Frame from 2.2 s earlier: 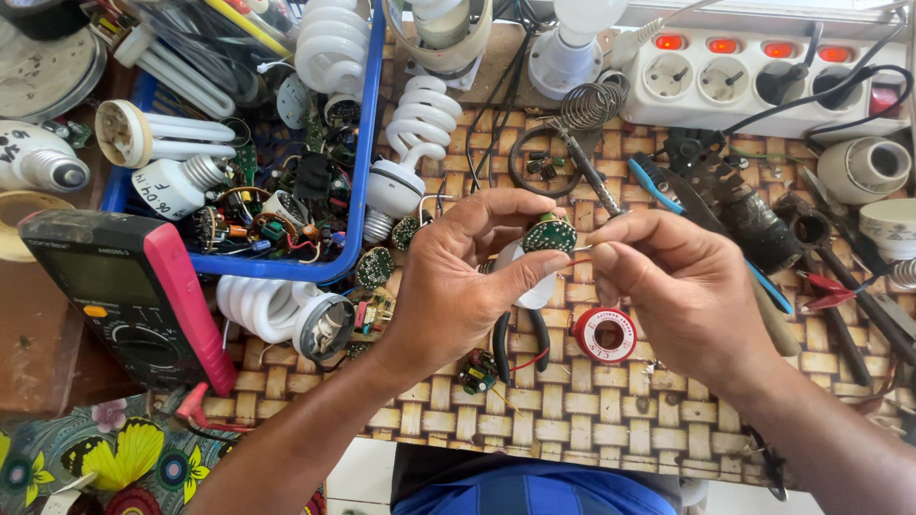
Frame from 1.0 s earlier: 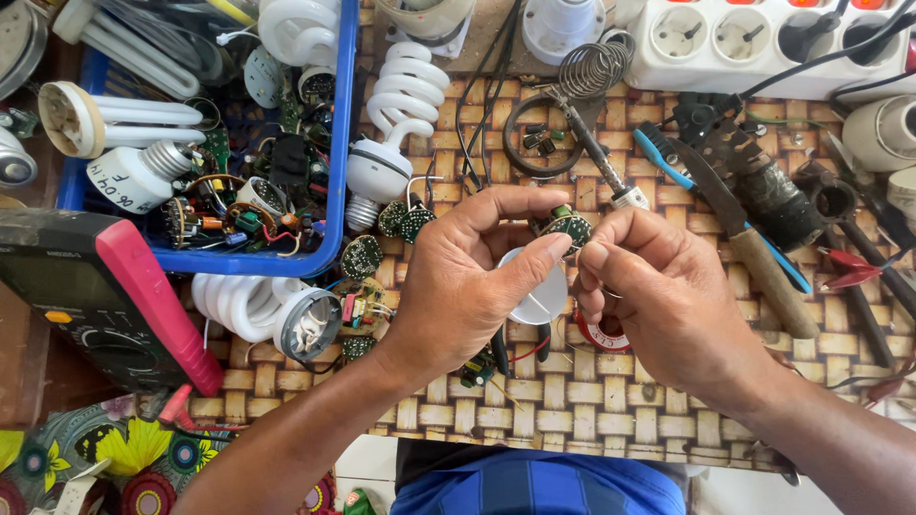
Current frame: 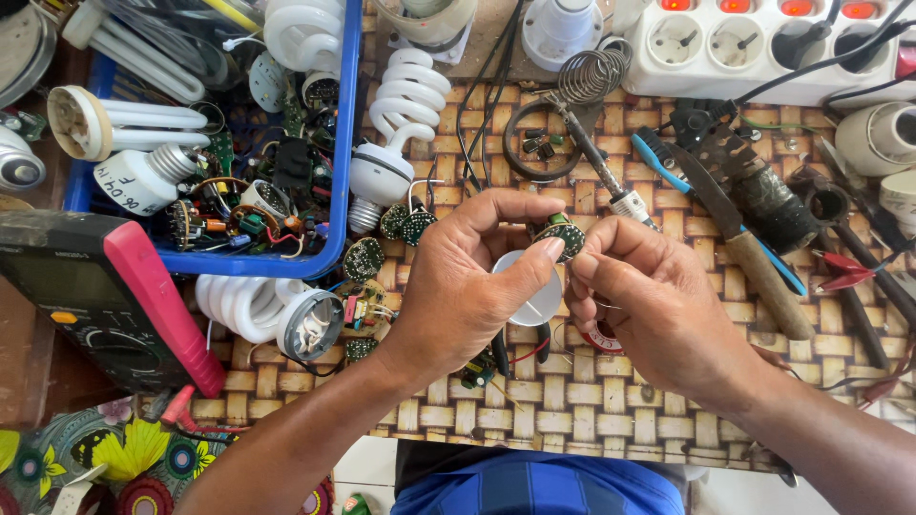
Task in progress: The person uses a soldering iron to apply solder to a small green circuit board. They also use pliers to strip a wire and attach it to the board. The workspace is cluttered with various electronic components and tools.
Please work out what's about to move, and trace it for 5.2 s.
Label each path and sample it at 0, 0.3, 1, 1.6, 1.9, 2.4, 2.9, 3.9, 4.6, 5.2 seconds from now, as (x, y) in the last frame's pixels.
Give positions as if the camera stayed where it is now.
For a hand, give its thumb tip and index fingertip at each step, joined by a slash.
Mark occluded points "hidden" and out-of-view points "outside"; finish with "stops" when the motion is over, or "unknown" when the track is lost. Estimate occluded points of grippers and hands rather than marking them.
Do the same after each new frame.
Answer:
small round green circuit board: (560, 239) (540, 232) (498, 192) stops
soldering iron: (624, 200) (624, 200) (628, 211) (661, 224) (658, 232) (656, 231) stops
white plastic bulb base cup: (528, 290) (512, 284) (481, 251) (484, 248) (485, 249) (485, 250) (484, 252) (481, 253) (474, 251) (471, 246)
left hand: (558, 247)/(557, 211) (542, 239)/(540, 208) (497, 195)/(493, 170) (496, 189)/(489, 164) stops
right hand: (580, 260)/(590, 272) (586, 248)/(568, 262) (625, 231)/(662, 216) (655, 255)/(687, 202) (649, 263)/(661, 238) (648, 264)/(663, 225) (643, 257)/(673, 213) (643, 250)/(693, 218) stops

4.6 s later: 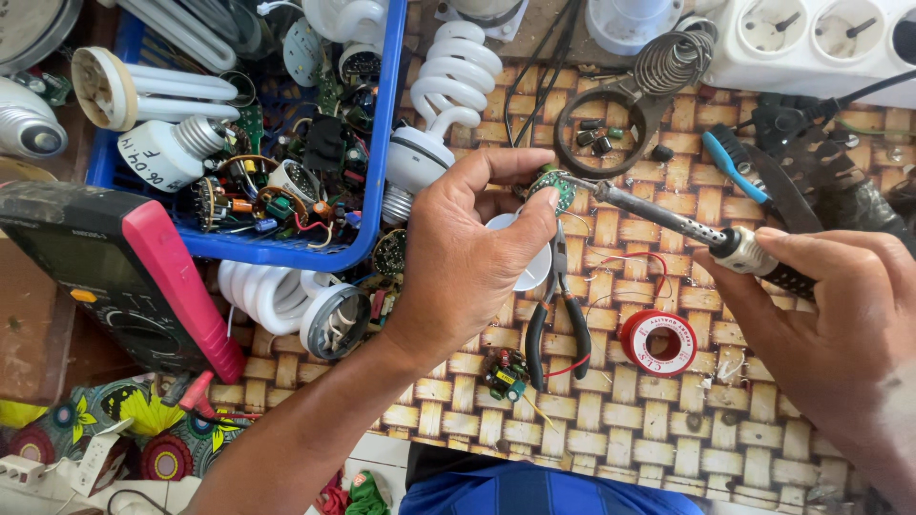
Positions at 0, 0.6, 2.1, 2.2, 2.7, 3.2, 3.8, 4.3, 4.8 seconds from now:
small round green circuit board: (552, 190) (550, 190) (598, 232) (603, 237) (619, 250) (631, 255) (634, 262) (628, 263) (618, 266)
soldering iron: (730, 245) (728, 243) (680, 251) (676, 253) (687, 252) (712, 255) (725, 248) (717, 255) (705, 254)
white plastic bulb base cup: (521, 257) (518, 252) (560, 294) (564, 299) (569, 305) (575, 310) (580, 310) (577, 303) (567, 301)
left hand: (554, 194)/(552, 160) (550, 194)/(549, 159) (602, 234)/(604, 199) (606, 238)/(607, 205) (623, 255)/(626, 216) (630, 270)/(634, 213) (632, 272)/(642, 228) (637, 277)/(645, 228) (633, 273)/(644, 238)
right hand: (707, 258)/(778, 234) (704, 261)/(777, 235) (644, 291)/(679, 271) (636, 295)/(663, 268) (648, 282)/(643, 269) (664, 279)/(666, 284) (672, 276)/(680, 298) (667, 282)/(672, 295) (656, 283)/(659, 294)

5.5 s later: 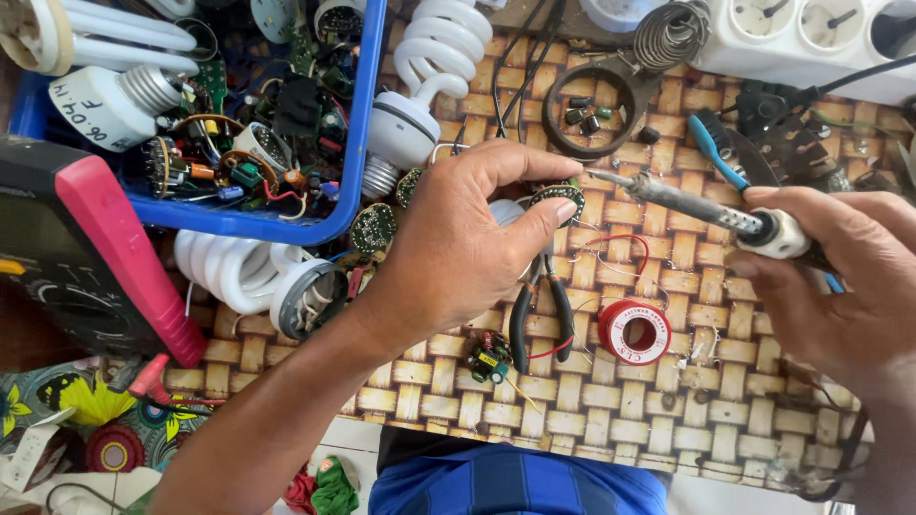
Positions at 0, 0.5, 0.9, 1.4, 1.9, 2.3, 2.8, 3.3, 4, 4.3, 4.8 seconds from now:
soldering iron: (759, 227) (771, 231) (764, 232) (757, 230) (756, 227) (756, 223) (757, 221) (759, 217) (756, 217) (755, 214) (804, 197)
white plastic bulb base cup: (508, 222) (506, 217) (505, 218) (507, 218) (505, 218) (504, 219) (503, 240) (508, 243) stops
right hand: (736, 261)/(758, 202) (747, 248)/(764, 216) (743, 252)/(759, 213) (735, 253)/(760, 213) (732, 245)/(766, 202) (730, 240)/(771, 197) (729, 230)/(775, 191) (736, 225)/(783, 189) (732, 229)/(789, 187) (733, 226)/(789, 188) (772, 206)/(833, 173)

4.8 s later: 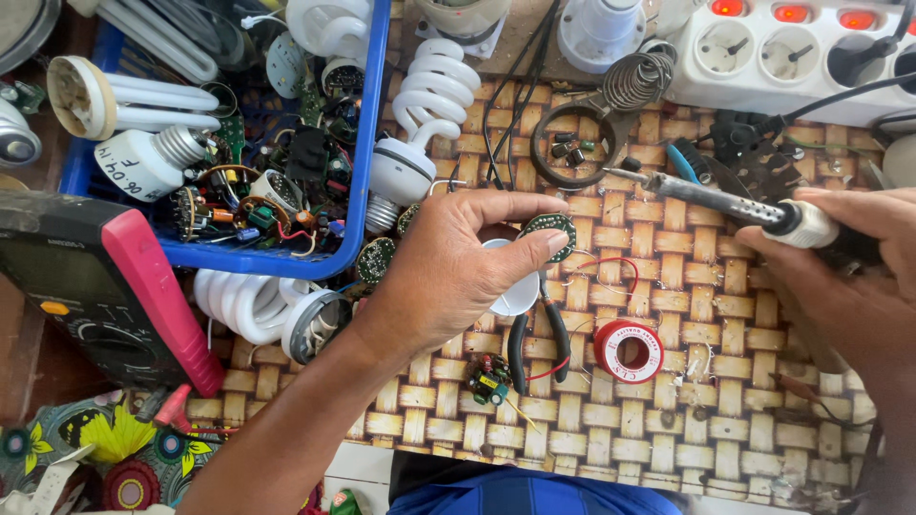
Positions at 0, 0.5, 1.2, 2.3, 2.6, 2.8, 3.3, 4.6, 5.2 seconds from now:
small round green circuit board: (550, 236) (550, 223) (559, 213) (549, 216) stops
soldering iron: (784, 219) (751, 222) (754, 222) (736, 248) (739, 248) (737, 249) (736, 249) (730, 246) (728, 245)
white plastic bulb base cup: (507, 278) (505, 265) (510, 247) (497, 245) (498, 246) (499, 246) (501, 248) (500, 252) (504, 257)
left hand: (564, 240)/(570, 212) (565, 238)/(563, 180) (572, 230)/(552, 193) (559, 231)/(556, 188) stops
right hand: (755, 228)/(809, 196) (723, 241)/(767, 202) (728, 244)/(766, 203) (721, 278)/(741, 230) (721, 275)/(742, 231) (720, 278)/(740, 231) (715, 277)/(738, 230) (704, 275)/(735, 224) (701, 275)/(735, 222)

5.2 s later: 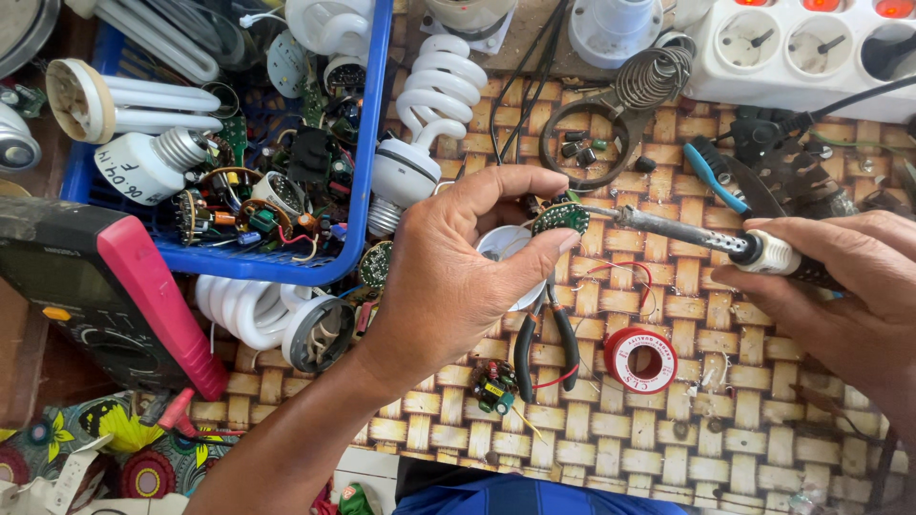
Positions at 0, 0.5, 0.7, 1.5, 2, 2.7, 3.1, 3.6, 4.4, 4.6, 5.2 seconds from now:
small round green circuit board: (560, 219) (561, 220) (562, 219) (562, 222) (563, 222) (568, 217) (562, 215) (556, 217) (587, 254) (599, 274) (597, 273)
soldering iron: (749, 249) (747, 248) (748, 249) (741, 250) (742, 254) (764, 255) (764, 256) (761, 241) (736, 241) stops
white plastic bulb base cup: (510, 263) (512, 267) (513, 268) (513, 268) (511, 263) (509, 251) (506, 248) (510, 254) (530, 301) (535, 317) (536, 324)
left hand: (572, 238)/(564, 188) (575, 238)/(566, 188) (575, 238)/(565, 189) (575, 238)/(568, 190) (578, 240)/(570, 189) (580, 241)/(576, 197) (578, 232)/(571, 193) (563, 226)/(573, 193) (597, 276)/(601, 232) (609, 294)/(614, 250) (607, 294)/(612, 245)
right hand: (719, 281)/(756, 224) (715, 272)/(759, 226) (717, 276)/(761, 225) (707, 284)/(755, 228) (710, 288)/(749, 236) (735, 289)/(758, 235) (740, 292)/(761, 236) (736, 271)/(762, 228) (713, 261)/(748, 229) stops

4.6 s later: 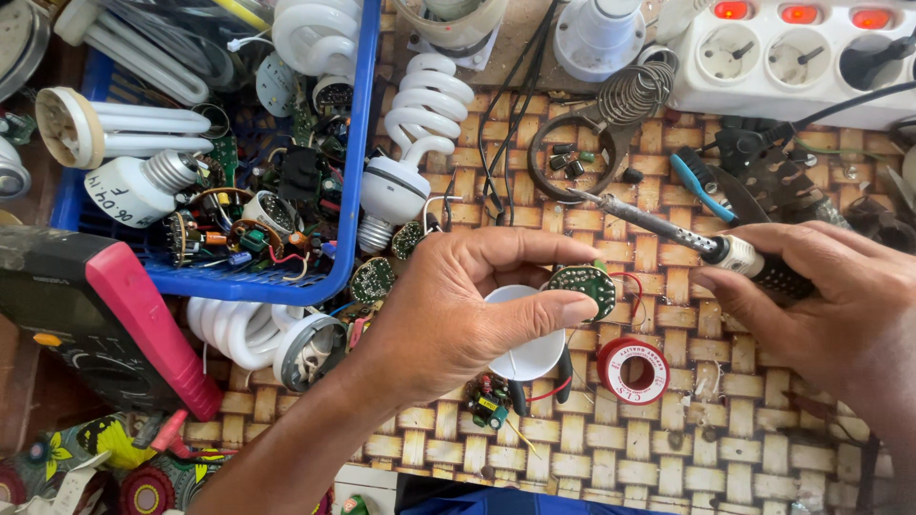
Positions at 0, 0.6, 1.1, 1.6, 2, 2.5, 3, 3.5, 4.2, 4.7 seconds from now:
small round green circuit board: (582, 290) (581, 289) (579, 284) (575, 266) (561, 244) (538, 220) (528, 227) (532, 224) (537, 229) (540, 231)
soldering iron: (717, 250) (715, 250) (716, 249) (719, 249) (721, 247) (737, 244) (743, 241) (744, 246) (756, 264) (757, 263)
white plastic bulb base cup: (521, 333) (522, 341) (524, 342) (524, 327) (507, 305) (502, 286) (484, 265) (487, 266) hidden hidden
left hand: (592, 311)/(597, 265) (590, 310)/(595, 261) (591, 310)/(592, 260) (578, 298)/(579, 237) (565, 271)/(563, 209) (537, 241)/(531, 194) (553, 255)/(523, 200) (543, 244)/(528, 203) (516, 240)/(538, 196) (522, 243)/(545, 200)
right hand: (698, 272)/(737, 237) (697, 267)/(731, 237) (696, 269)/(735, 238) (702, 268)/(737, 238) (702, 274)/(738, 237) (715, 271)/(744, 235) (719, 264)/(745, 230) (720, 275)/(746, 232) (735, 292)/(763, 240) (734, 289)/(763, 238)

